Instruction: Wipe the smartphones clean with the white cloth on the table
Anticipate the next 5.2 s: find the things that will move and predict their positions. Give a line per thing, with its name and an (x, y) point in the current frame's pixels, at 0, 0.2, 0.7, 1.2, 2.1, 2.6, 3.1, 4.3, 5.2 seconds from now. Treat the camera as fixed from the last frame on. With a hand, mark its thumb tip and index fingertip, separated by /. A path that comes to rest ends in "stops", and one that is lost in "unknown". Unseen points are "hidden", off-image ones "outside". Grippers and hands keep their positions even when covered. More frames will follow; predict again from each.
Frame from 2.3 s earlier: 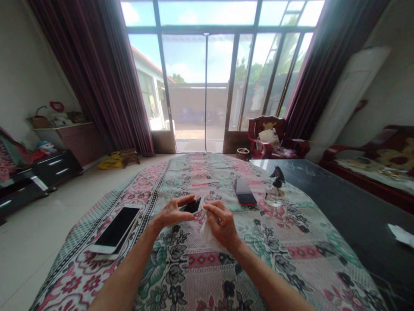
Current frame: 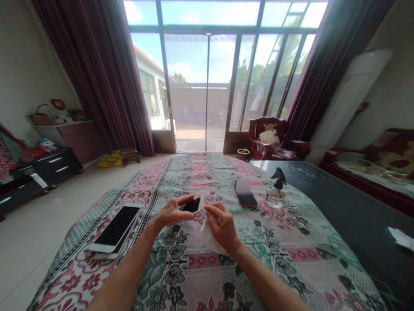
white smartphone: (191, 206) (192, 207) (191, 206) (190, 204) (192, 204) (193, 207) (183, 201) (194, 212) (199, 217)
white cloth: (209, 234) (209, 235) (208, 236) (205, 240) (214, 223) (207, 228) (216, 221) stops
left hand: (192, 217)/(195, 196) (192, 218)/(195, 196) (192, 216)/(194, 196) (192, 215)/(194, 194) (191, 215)/(197, 195) (193, 218)/(198, 197) (190, 209)/(188, 193) (179, 213)/(189, 197) (199, 233)/(209, 207)
right hand: (210, 212)/(203, 210) (210, 212)/(203, 210) (209, 212)/(202, 210) (204, 216)/(197, 215) (216, 202)/(210, 199) (211, 206)/(203, 202) (220, 202)/(215, 199) stops

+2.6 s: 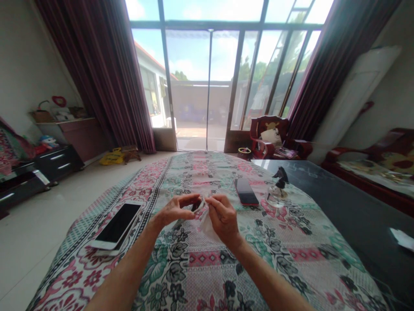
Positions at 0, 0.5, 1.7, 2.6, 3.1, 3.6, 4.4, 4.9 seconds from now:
white smartphone: (194, 206) (184, 200) (195, 211) (200, 216) (197, 209) (195, 205) stops
white cloth: (208, 226) (217, 219) (217, 220) (219, 219) (221, 219) (216, 224) (212, 229) (212, 232)
left hand: (194, 217)/(199, 195) (191, 207)/(189, 191) (180, 211)/(190, 195) (200, 231)/(210, 206) (195, 221)/(205, 199) (193, 215)/(202, 195) stops
right hand: (212, 204)/(204, 201) (221, 201)/(216, 197) (221, 202)/(216, 199) (221, 203)/(216, 200) (222, 202)/(218, 198) (215, 204)/(211, 202) (210, 207)/(207, 206) (210, 209)/(206, 207)

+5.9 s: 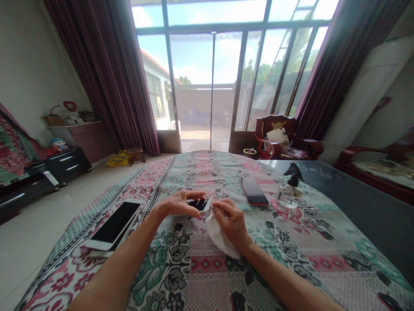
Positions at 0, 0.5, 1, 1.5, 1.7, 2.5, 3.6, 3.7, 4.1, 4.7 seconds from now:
white cloth: (217, 233) (217, 236) (217, 236) (216, 238) (218, 234) (218, 242) (217, 233) (218, 232) (218, 233) (236, 235)
right hand: (215, 207)/(211, 206) (214, 208)/(210, 207) (215, 208)/(211, 209) (213, 210)/(210, 209) (215, 207)/(212, 207) (212, 210)/(210, 210) (215, 205)/(210, 204) (215, 206)/(210, 204) (216, 206)/(211, 205) (228, 213)/(224, 217)

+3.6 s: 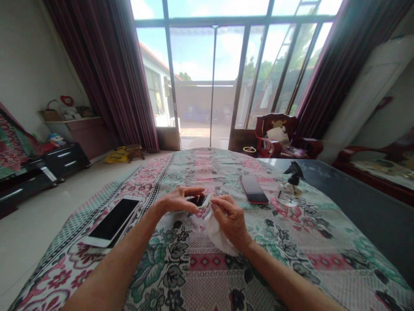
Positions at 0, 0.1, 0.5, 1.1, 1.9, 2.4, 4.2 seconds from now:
white smartphone: (198, 201) (198, 202) (198, 202) (194, 198) (194, 210) (196, 209) (226, 194)
white cloth: (217, 232) (218, 231) (218, 232) (236, 233) (242, 256) stops
left hand: (197, 213)/(205, 192) (197, 213)/(205, 192) (196, 212)/(204, 192) (191, 207)/(202, 188) (188, 215)/(200, 191) (182, 212)/(189, 190) (217, 186)/(215, 181)
right hand: (214, 204)/(210, 202) (215, 204)/(210, 202) (216, 204)/(211, 203) (228, 211)/(223, 216) (222, 206)/(218, 205) (214, 216)/(208, 206) (246, 184)/(242, 176)

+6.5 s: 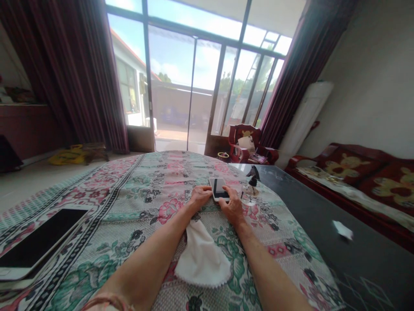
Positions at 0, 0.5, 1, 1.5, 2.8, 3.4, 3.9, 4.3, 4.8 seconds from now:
white smartphone: (40, 240) (40, 240) (40, 240) (53, 229) (130, 227) (175, 225) (176, 228) (177, 225) (176, 221)
left hand: (212, 193)/(217, 191) (196, 198)/(198, 193) (137, 215)/(145, 203) (57, 247)/(31, 232) (122, 248)/(120, 220) (181, 241)/(169, 216) (184, 252)/(171, 219) (181, 252)/(172, 213) (179, 244)/(168, 212)
right hand: (223, 198)/(222, 187) (213, 201)/(208, 197) (195, 196)/(186, 193) (86, 216)/(89, 201) (149, 212)/(151, 203) (189, 208)/(183, 200) (188, 209)/(184, 201) (190, 206)/(188, 196) (186, 209)/(185, 199)

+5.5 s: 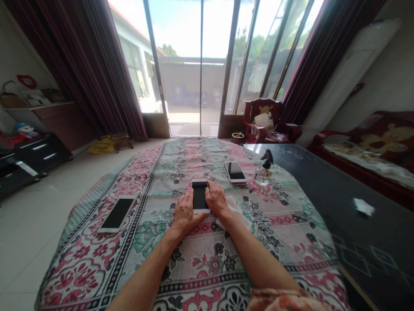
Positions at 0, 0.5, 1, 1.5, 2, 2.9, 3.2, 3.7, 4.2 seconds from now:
white smartphone: (200, 196) (200, 194) (199, 195) (200, 196) (199, 195) (197, 194) (197, 182) stops
white cloth: (234, 207) (234, 207) (234, 207) (234, 207) (218, 205) (204, 202) (205, 197) (199, 196) (197, 201)
left hand: (204, 212)/(193, 189) (203, 213)/(195, 186) (204, 212)/(196, 186) (204, 213)/(195, 185) (204, 212)/(195, 186) (197, 194)/(197, 184) (189, 182)/(195, 178) stops
right hand: (207, 188)/(205, 180) (207, 188)/(205, 180) (207, 188)/(205, 180) (210, 192)/(212, 186) (215, 193)/(209, 184) (206, 188)/(203, 183) (209, 184)/(204, 183) (212, 177)/(214, 182) (209, 200)/(197, 196)

